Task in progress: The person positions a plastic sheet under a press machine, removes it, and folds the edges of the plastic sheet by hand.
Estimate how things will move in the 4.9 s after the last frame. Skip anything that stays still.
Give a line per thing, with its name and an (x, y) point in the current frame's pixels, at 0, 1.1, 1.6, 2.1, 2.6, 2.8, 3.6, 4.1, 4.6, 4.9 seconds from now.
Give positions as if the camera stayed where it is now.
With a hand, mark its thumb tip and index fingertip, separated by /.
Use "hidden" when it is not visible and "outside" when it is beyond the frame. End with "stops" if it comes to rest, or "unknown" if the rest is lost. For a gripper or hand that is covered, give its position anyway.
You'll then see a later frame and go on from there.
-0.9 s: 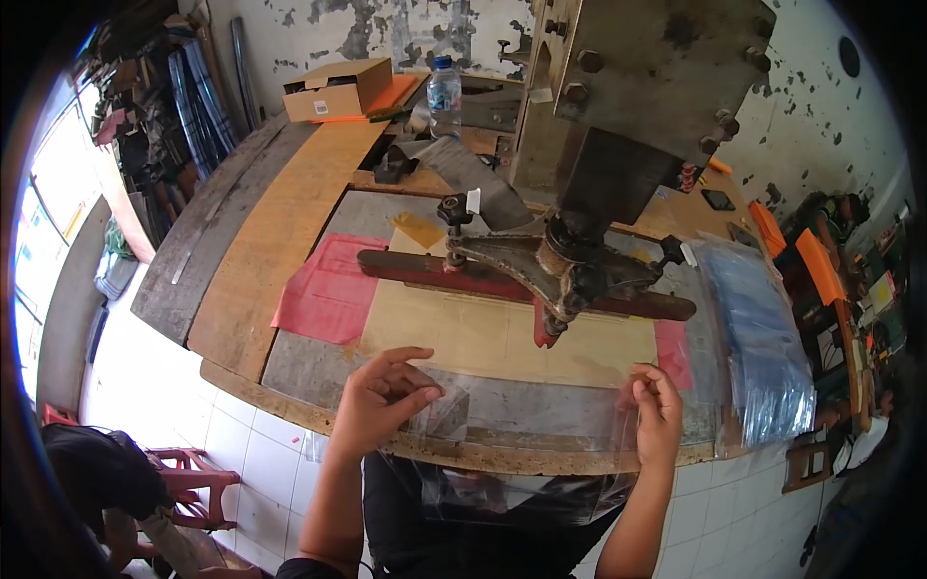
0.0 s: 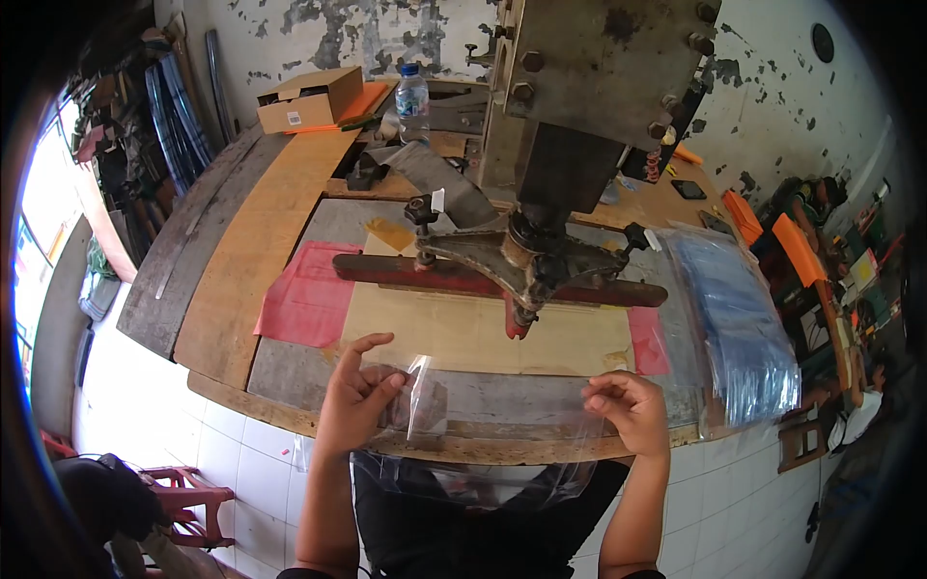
clear plastic sheet: (490, 437) (498, 443) (496, 452) (499, 453) (501, 453) (501, 451) (514, 459) (510, 469) stops
left hand: (396, 377)/(386, 342) (411, 389)/(409, 361) (413, 398)/(416, 369) (415, 397)/(420, 371) (415, 397)/(419, 372) (412, 395)/(415, 370) (366, 393)/(358, 362) (353, 397)/(344, 363) (346, 396)/(338, 363) (345, 391)/(338, 359)
right hand: (593, 399)/(593, 383) (614, 423)/(618, 417) (610, 421)/(623, 412) (615, 415)/(624, 404) (618, 411)/(629, 400) (618, 414)/(631, 401) (656, 407)/(671, 398) (660, 405)/(675, 397) (663, 407)/(687, 390) (664, 415)/(685, 398)

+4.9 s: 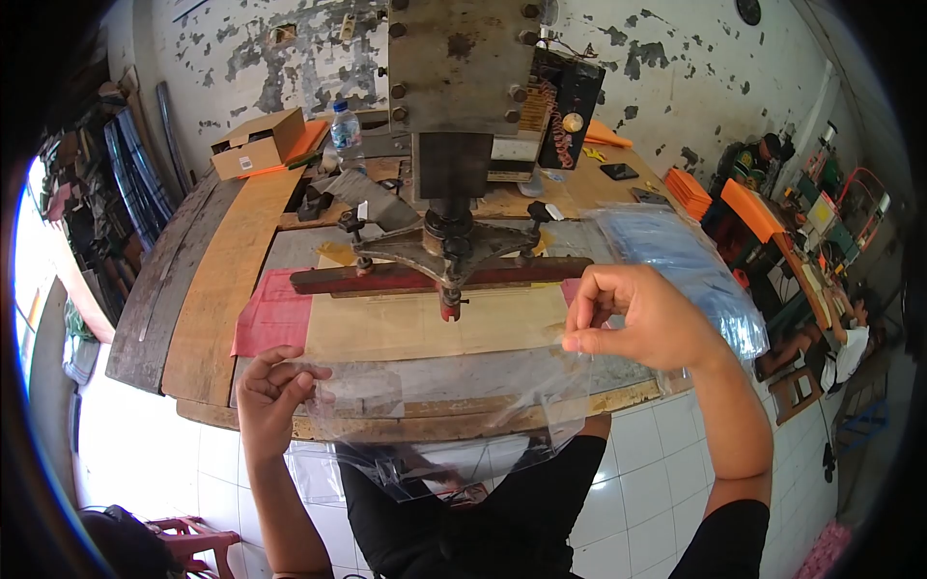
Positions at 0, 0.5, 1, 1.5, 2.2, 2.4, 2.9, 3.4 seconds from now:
clear plastic sheet: (440, 420) (438, 421) (448, 415) (452, 423) (451, 415) (449, 416) (457, 414) (459, 412)
left hand: (305, 374)/(297, 349) (307, 371)/(298, 347) (326, 362)/(323, 339) (355, 362)/(350, 345) stops
right hand: (569, 345)/(588, 329) (570, 349)/(578, 330) (560, 326)/(567, 314) (538, 344)/(542, 336) (542, 340)/(547, 333) (543, 341)/(549, 333) (545, 341)/(552, 331) (542, 328)/(547, 324)

